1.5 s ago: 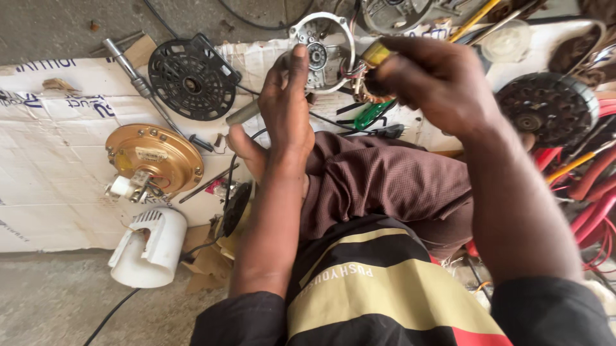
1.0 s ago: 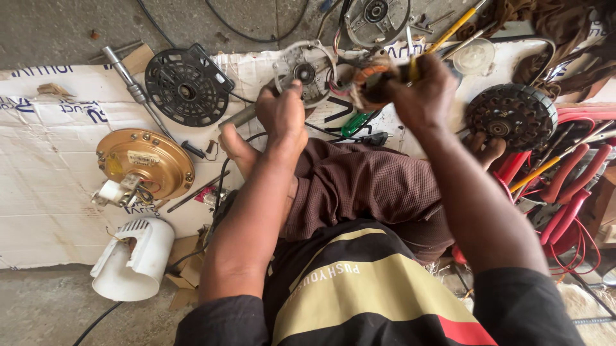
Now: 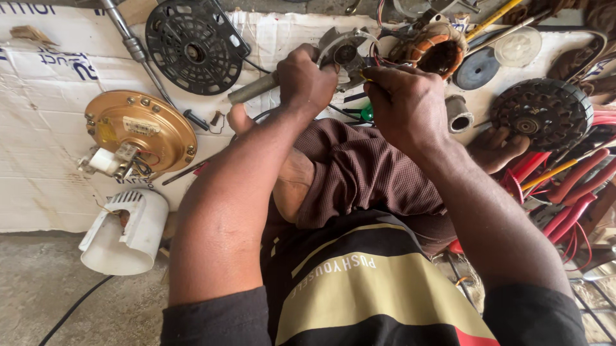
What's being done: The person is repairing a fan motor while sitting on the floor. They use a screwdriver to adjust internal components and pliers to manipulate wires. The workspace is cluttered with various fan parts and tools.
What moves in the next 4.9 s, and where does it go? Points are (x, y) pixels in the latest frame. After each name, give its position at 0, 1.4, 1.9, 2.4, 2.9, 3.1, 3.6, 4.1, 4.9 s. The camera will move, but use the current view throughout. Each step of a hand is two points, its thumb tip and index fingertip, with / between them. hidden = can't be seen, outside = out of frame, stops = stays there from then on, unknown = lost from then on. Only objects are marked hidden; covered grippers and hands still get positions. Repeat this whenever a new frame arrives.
silver motor end housing: (346, 55) (346, 49) (346, 50) (347, 43) (345, 43) (345, 42) (349, 48) stops
yellow-handled screwdriver: (372, 73) (363, 54) (359, 69) (362, 67) (361, 62) (360, 60) (358, 56) (366, 57) (354, 58)
left hand: (330, 65)/(322, 63) (327, 58)/(324, 54) (331, 55)/(327, 50) (328, 54)/(325, 47) (333, 52)/(323, 42) (340, 38)/(320, 30) (333, 27)/(317, 40) (334, 32)/(315, 39) (331, 34)/(318, 44)
right hand: (371, 84)/(367, 67) (370, 47)/(365, 48) (360, 65)/(350, 59) (364, 74)/(366, 56) (355, 63)/(352, 55) (359, 58)/(356, 43) (357, 77)/(358, 53) (362, 62)/(361, 49) (351, 70)/(357, 50)

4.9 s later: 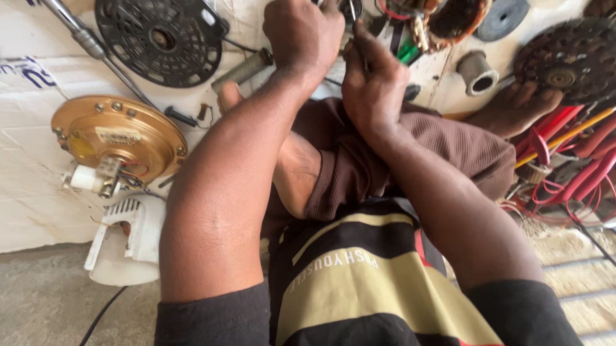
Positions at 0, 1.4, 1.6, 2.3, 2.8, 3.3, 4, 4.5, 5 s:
yellow-handled screwdriver: (357, 27) (370, 26) (370, 23) (362, 29) (361, 27) (358, 31) (357, 29) (359, 46) (358, 40)
left hand: outside/(312, 12) (328, 2)/(311, 19) (332, 0)/(311, 18) outside/(319, 2) outside/(310, 11) outside/(310, 8) outside outside outside
right hand: (354, 41)/(360, 16) (369, 40)/(367, 21) (372, 39)/(367, 22) (368, 36)/(361, 20) (363, 48)/(360, 26) (360, 53)/(357, 34) (354, 54)/(358, 31) (356, 48)/(362, 32) (351, 52)/(367, 44)

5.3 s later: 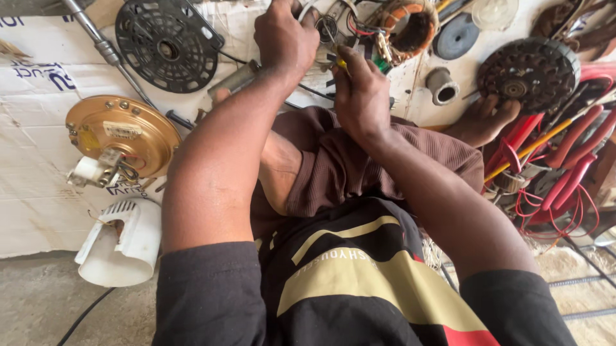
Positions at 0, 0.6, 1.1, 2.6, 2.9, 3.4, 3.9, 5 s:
yellow-handled screwdriver: (341, 62) (351, 74) (351, 63) (341, 49) (336, 51) (337, 51) (339, 70) (340, 64)
left hand: (313, 14)/(298, 10) (321, 19)/(306, 12) (323, 19)/(306, 20) (319, 21)/(302, 24) (315, 27)/(298, 28) (315, 30)/(298, 32) (315, 23)/(296, 27) (321, 16)/(297, 26)
right hand: (340, 66)/(341, 43) (356, 80)/(355, 58) (356, 68)/(354, 48) (333, 76)/(351, 38) (324, 75)/(348, 40) (334, 87)/(349, 46) (341, 77)/(343, 47) (338, 74)/(340, 51)

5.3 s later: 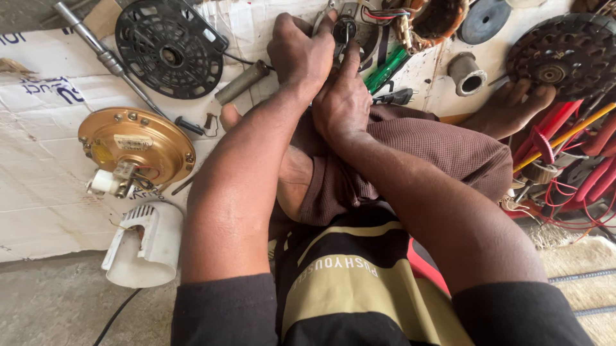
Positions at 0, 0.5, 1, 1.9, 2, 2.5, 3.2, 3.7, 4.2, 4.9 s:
yellow-handled screwdriver: (347, 46) (344, 46) (344, 46) (369, 67) (369, 67) (359, 58) (368, 50) (354, 49) (347, 69) (351, 46)
right hand: (322, 77)/(359, 43) (307, 84)/(359, 40) (303, 87)/(359, 46) (373, 69)/(371, 52) (373, 68)/(370, 51) (357, 62)/(360, 38) (366, 55)/(367, 40) (351, 56)/(350, 42) (339, 60)/(350, 43) (344, 63)/(352, 41)

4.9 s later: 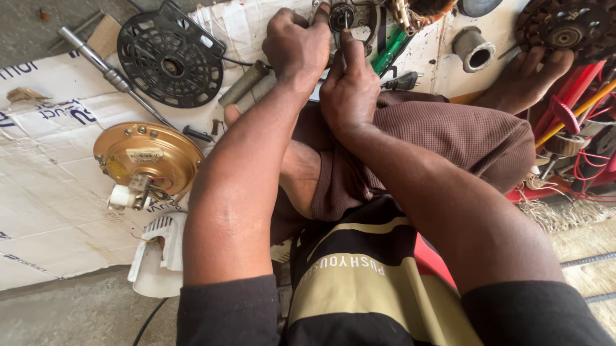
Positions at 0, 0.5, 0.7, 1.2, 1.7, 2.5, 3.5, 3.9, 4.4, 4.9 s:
silver motor end housing: (344, 18) (343, 21) (340, 21) (339, 21) (339, 21) (330, 8) (335, 36) (324, 10) (350, 29) (379, 45)
yellow-handled screwdriver: (346, 35) (346, 36) (351, 52) (357, 58) (355, 55) (376, 72) (394, 85) stops
copper-wound stator ring: (427, 6) (427, 6) (427, 6) (427, 6) (427, 6) (427, 6) outside outside outside (443, 12)
left hand: (326, 5)/(309, 29) (328, 3)/(310, 28) (325, 9)/(307, 33) (322, 10)/(306, 31) (323, 11)/(306, 32) outside/(316, 24) outside outside (310, 7)/(364, 3) (340, 10)/(395, 9)
right hand: (341, 53)/(346, 29) (328, 57)/(353, 24) (342, 53)/(350, 25) (350, 67)/(356, 41) (349, 65)/(360, 50) (380, 84)/(380, 64) outside (611, 146)/(615, 143) (587, 141)/(612, 130) (503, 97)/(510, 78)

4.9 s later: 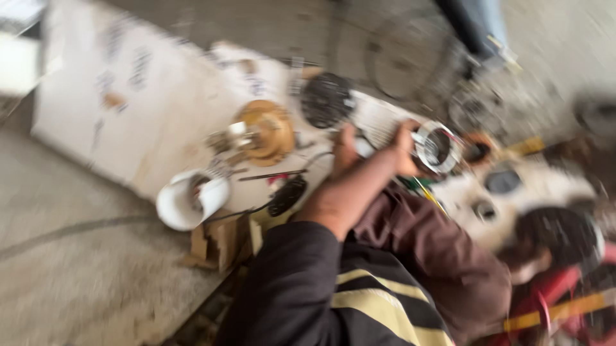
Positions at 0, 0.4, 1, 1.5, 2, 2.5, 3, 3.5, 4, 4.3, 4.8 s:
silver motor end housing: (436, 147) (425, 151) (430, 135) (436, 131) (431, 136) (434, 140) (433, 140) (442, 133) (435, 132) stops
red-handled pliers: hidden hidden hidden (449, 174) (441, 142) (453, 133) (460, 128) (531, 190) (558, 202) (563, 209) (492, 292)
copper-wound stator ring: (477, 150) (465, 153) (470, 133) (477, 127) (472, 134) (475, 136) (474, 137) (485, 133) stops
small metal retaining ring: hidden hidden hidden (427, 135) (422, 141) (428, 137) (433, 140) (513, 158) (531, 164) (522, 166) (522, 166)
left hand: (425, 118)/(452, 134) (426, 121)/(442, 142) (424, 109)/(449, 121) (430, 107)/(451, 114) (422, 118)/(431, 121) (424, 123)/(429, 126) (423, 120)/(427, 123) (435, 104)/(459, 116) (426, 103)/(441, 117) (425, 105)/(440, 117) (427, 104)/(436, 112)
right hand: (503, 233)/(510, 225) (305, 158)/(304, 151) (583, 277)/(578, 271) (433, 233)/(423, 216) (438, 215)/(420, 198) (449, 220)/(426, 208) (438, 232)/(423, 225) (495, 268)/(488, 267) (532, 251)/(530, 242) (541, 261)/(539, 245) outside/(478, 334)

